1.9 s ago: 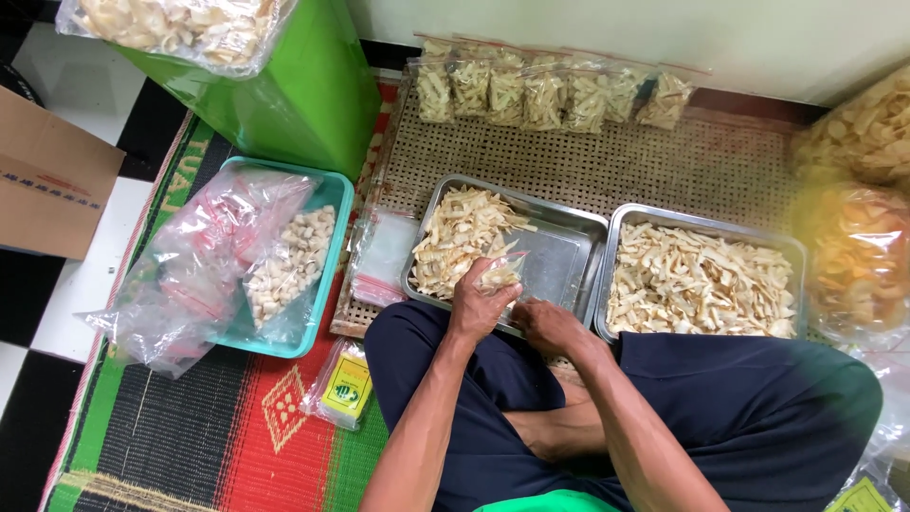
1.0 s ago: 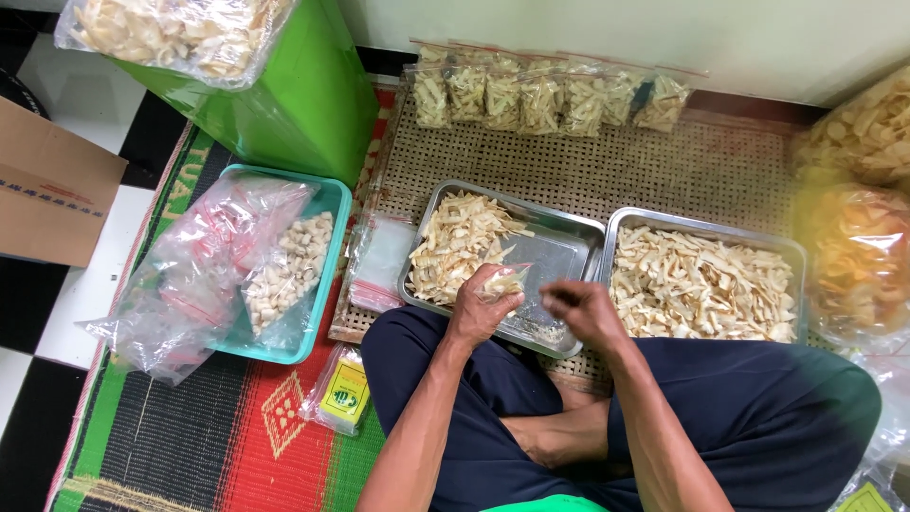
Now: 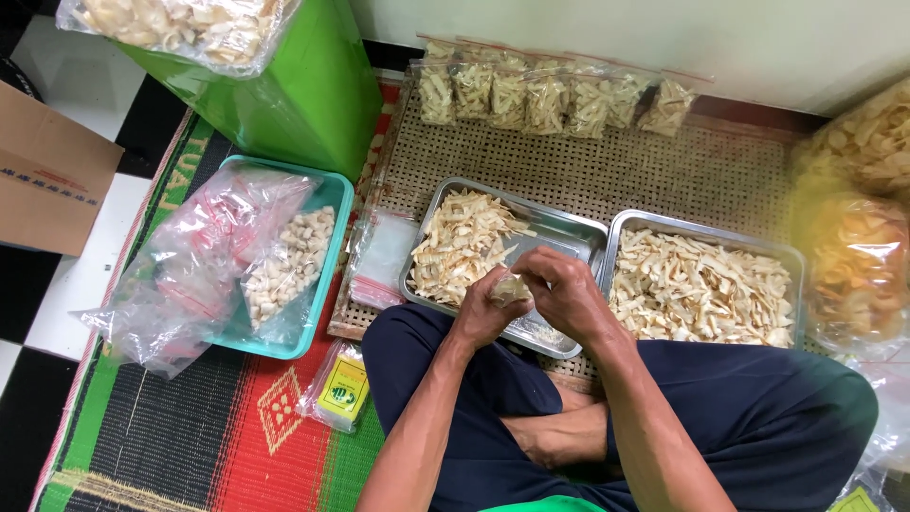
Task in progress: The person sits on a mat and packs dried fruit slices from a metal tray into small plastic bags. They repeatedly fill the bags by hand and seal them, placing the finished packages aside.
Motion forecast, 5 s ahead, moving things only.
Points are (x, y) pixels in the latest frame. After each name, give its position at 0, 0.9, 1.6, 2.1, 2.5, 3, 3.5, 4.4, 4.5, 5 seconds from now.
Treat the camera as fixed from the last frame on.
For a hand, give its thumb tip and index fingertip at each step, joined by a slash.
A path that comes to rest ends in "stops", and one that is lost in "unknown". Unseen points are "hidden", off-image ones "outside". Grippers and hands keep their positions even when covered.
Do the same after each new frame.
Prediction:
small clear zip bag of dried slices: (509, 289) (509, 287) (501, 281) (498, 277) (496, 274) (499, 272) (505, 285) (510, 286) (508, 287) (508, 295)
left hand: (530, 309)/(521, 291) (533, 303)/(518, 279) (524, 292)/(509, 269) (522, 287)/(504, 264) (519, 286)/(501, 264) (526, 285)/(505, 263) (530, 296)/(512, 270) (536, 295)/(528, 283) (534, 294)/(525, 280) (536, 304)/(531, 287)
right hand: (522, 274)/(511, 276) (540, 272)/(521, 268) (519, 345)/(514, 348) (531, 343)/(527, 325) (507, 315)/(512, 288) (525, 312)/(524, 286) (541, 321)/(538, 293) (520, 298)/(501, 264) stops

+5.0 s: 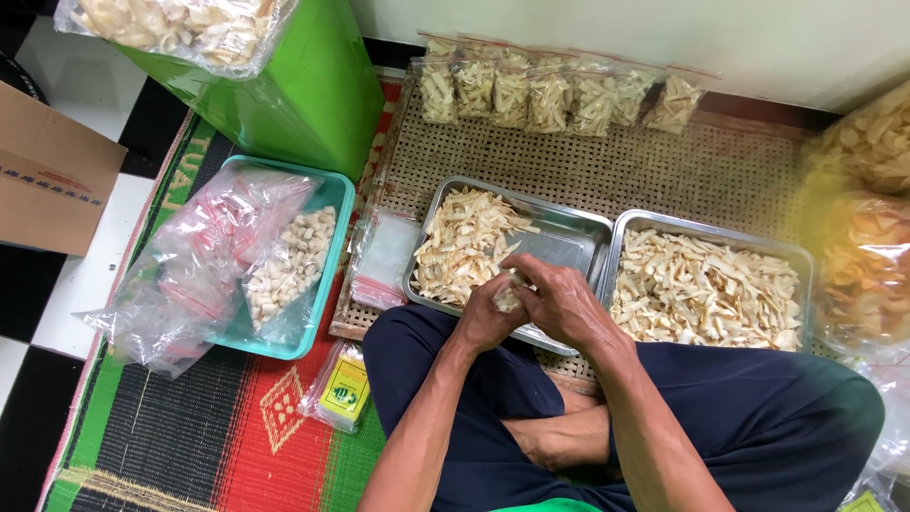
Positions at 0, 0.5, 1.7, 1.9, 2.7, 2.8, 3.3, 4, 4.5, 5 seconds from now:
small clear zip bag of dried slices: (508, 296) (509, 299) (518, 286) (521, 287) (524, 290) (524, 287) (485, 246) (478, 243) (485, 250) (493, 265)
pinch of pale dried slices: hidden hidden hidden hidden hidden hidden hidden hidden (539, 275) (558, 280)
left hand: (536, 305)/(532, 288) (542, 314)/(533, 295) (544, 310)/(532, 287) (553, 306)/(545, 285) (536, 302)/(529, 280) (540, 298)/(531, 269) (501, 261)/(489, 234) (497, 255)/(481, 234) (506, 262)/(494, 235) (522, 290)/(504, 246)
right hand: (518, 294)/(499, 265) (529, 302)/(528, 307) (538, 296)/(543, 302) (541, 299)/(543, 300) (549, 297)/(545, 301) (552, 291)/(550, 294) (577, 253)/(576, 247) (517, 238)/(526, 237) (539, 288)/(542, 284) (562, 293)/(560, 301)

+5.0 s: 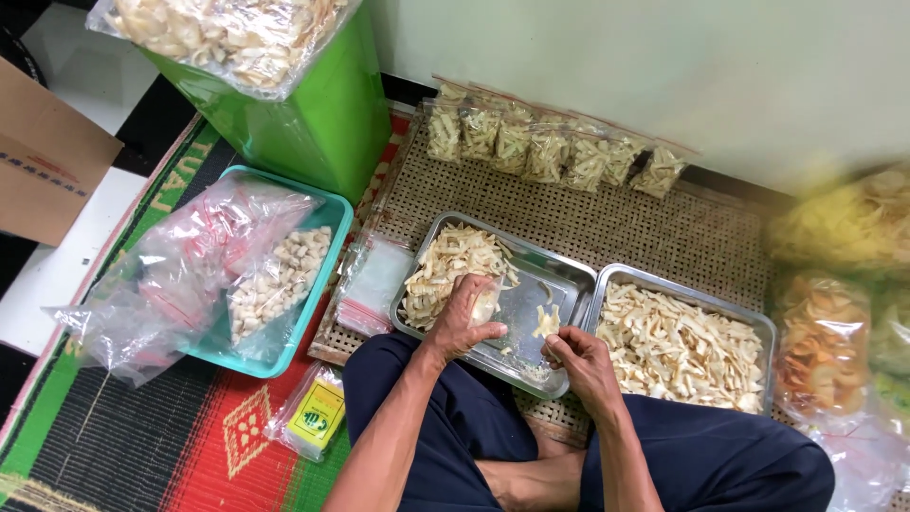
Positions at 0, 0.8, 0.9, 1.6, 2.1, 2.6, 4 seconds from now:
small clear zip bag of dried slices: (485, 302) (492, 312) (493, 312) (502, 311) (503, 313) (503, 320) (507, 323)
pinch of pale dried slices: (546, 323) (506, 322) (502, 325) hidden hidden hidden hidden
left hand: (511, 329)/(498, 284) (509, 335)/(493, 289) (502, 331)/(492, 291) (511, 329)/(505, 296) (507, 337)/(502, 297) (516, 328)/(502, 296) (521, 347)/(511, 302)
right hand: (549, 336)/(546, 343) (510, 342)/(516, 351) (511, 343)/(516, 356) (508, 325)/(509, 319) (507, 341)/(503, 332) (516, 324)/(514, 322) (518, 313)/(520, 308)

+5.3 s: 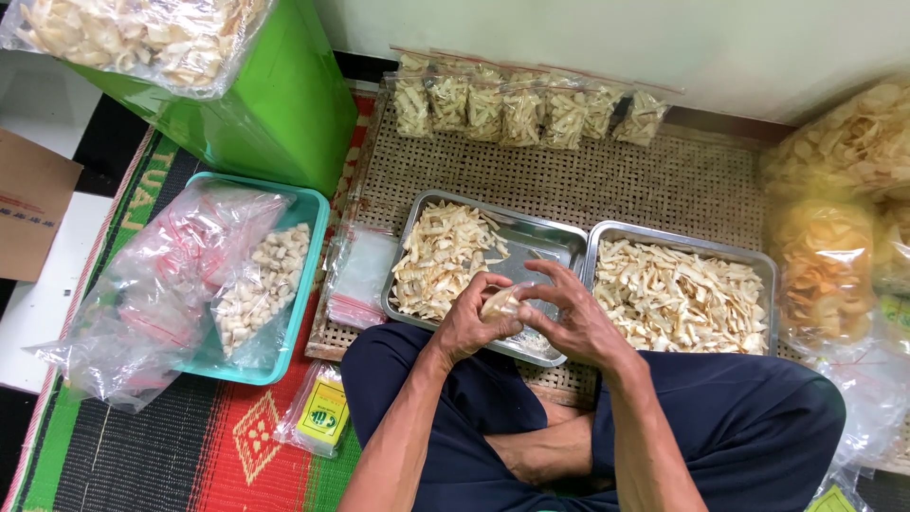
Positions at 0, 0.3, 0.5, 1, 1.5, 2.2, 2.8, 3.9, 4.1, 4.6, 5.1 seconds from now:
small clear zip bag of dried slices: (502, 304) (512, 312) (510, 312) (513, 310) (516, 319) (516, 321) (514, 323) (508, 316) (511, 311) (514, 309) (501, 297)
left hand: (526, 329)/(510, 287) (525, 330)/(520, 311) (522, 329)/(520, 305) (526, 328)/(522, 309) (532, 330)/(531, 315) (525, 311)/(529, 302) (515, 304)/(525, 309) (525, 331)/(517, 304) (526, 327)/(517, 294) (526, 330)/(520, 301) (518, 313)/(512, 277)
right hand: (514, 311)/(510, 303) (520, 313)/(532, 323) (523, 311)/(528, 312) (527, 326)/(526, 309) (532, 330)/(528, 319) (530, 313)/(528, 312) (538, 319)/(538, 325) (531, 311)/(538, 302) (520, 330)/(521, 303) (543, 274)/(538, 285) (492, 268)/(495, 245)

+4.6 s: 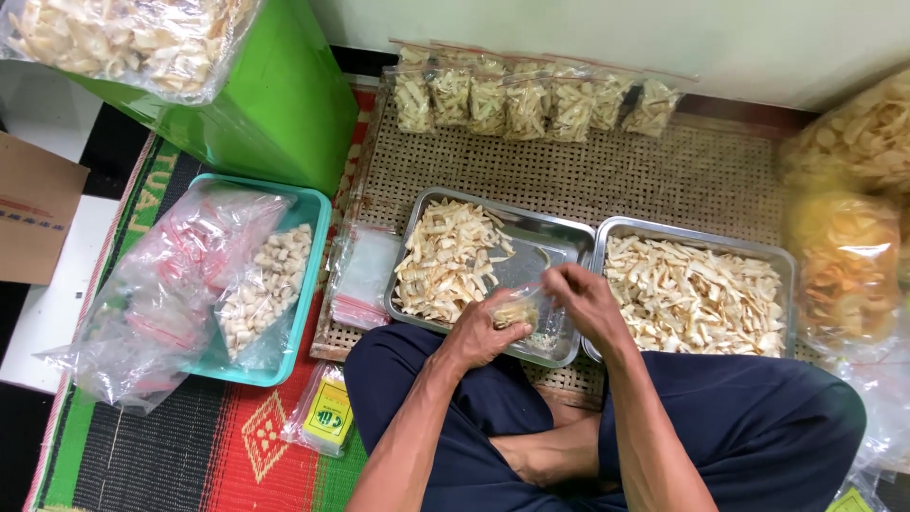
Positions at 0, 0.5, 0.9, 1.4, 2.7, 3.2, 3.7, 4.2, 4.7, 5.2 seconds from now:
small clear zip bag of dried slices: (518, 310) (505, 298) (500, 296) (495, 296) (501, 318) (503, 312) (500, 302) (465, 273) stops
left hand: (530, 332)/(525, 302) (523, 314)/(516, 277) (520, 311)/(511, 286) (520, 314)/(508, 295) (525, 343)/(506, 319) (526, 344)/(515, 312) (522, 327)/(515, 293) (484, 285)/(463, 263) stops
right hand: (547, 274)/(543, 285) (497, 266)/(500, 242) (517, 276)/(526, 274) (543, 272)/(545, 270) (509, 307)/(504, 304) (524, 309)/(529, 317) (530, 289)/(532, 287) (484, 323)/(489, 294) (497, 319)/(494, 287) (502, 305)/(511, 307)

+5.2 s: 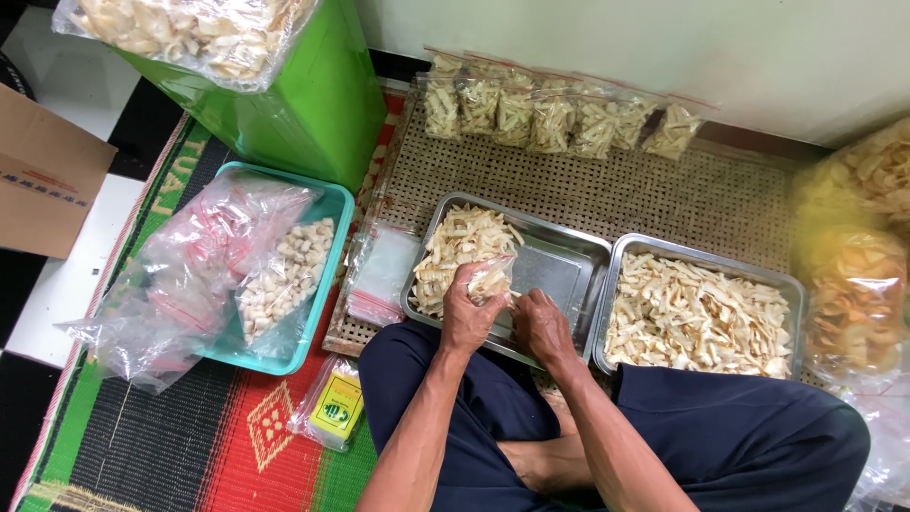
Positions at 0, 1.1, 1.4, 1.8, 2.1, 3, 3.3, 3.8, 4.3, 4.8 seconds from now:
small clear zip bag of dried slices: (489, 280) (509, 300) (509, 304) (512, 301) (513, 301) (497, 281) (494, 285) (505, 298) (504, 305) (511, 311)
pinch of pale dried slices: hidden hidden hidden hidden hidden hidden hidden (544, 314) (540, 295) (525, 312)
left hand: (504, 295)/(488, 268) (524, 317)/(521, 287) (523, 323)/(523, 295) (528, 321)/(525, 290) (525, 320)/(521, 293) (506, 297)/(495, 273) (505, 299)/(493, 274) (519, 316)/(513, 289) (530, 321)/(520, 297) (526, 330)/(520, 309)
right hand: (514, 312)/(523, 315) (544, 292)/(542, 292) (530, 304)/(527, 302) (535, 306)/(538, 302) (551, 276)/(546, 267) (538, 343)/(531, 326) (512, 333)/(517, 325) (538, 336)/(542, 326) (546, 313)/(543, 306) (538, 321)/(545, 326)

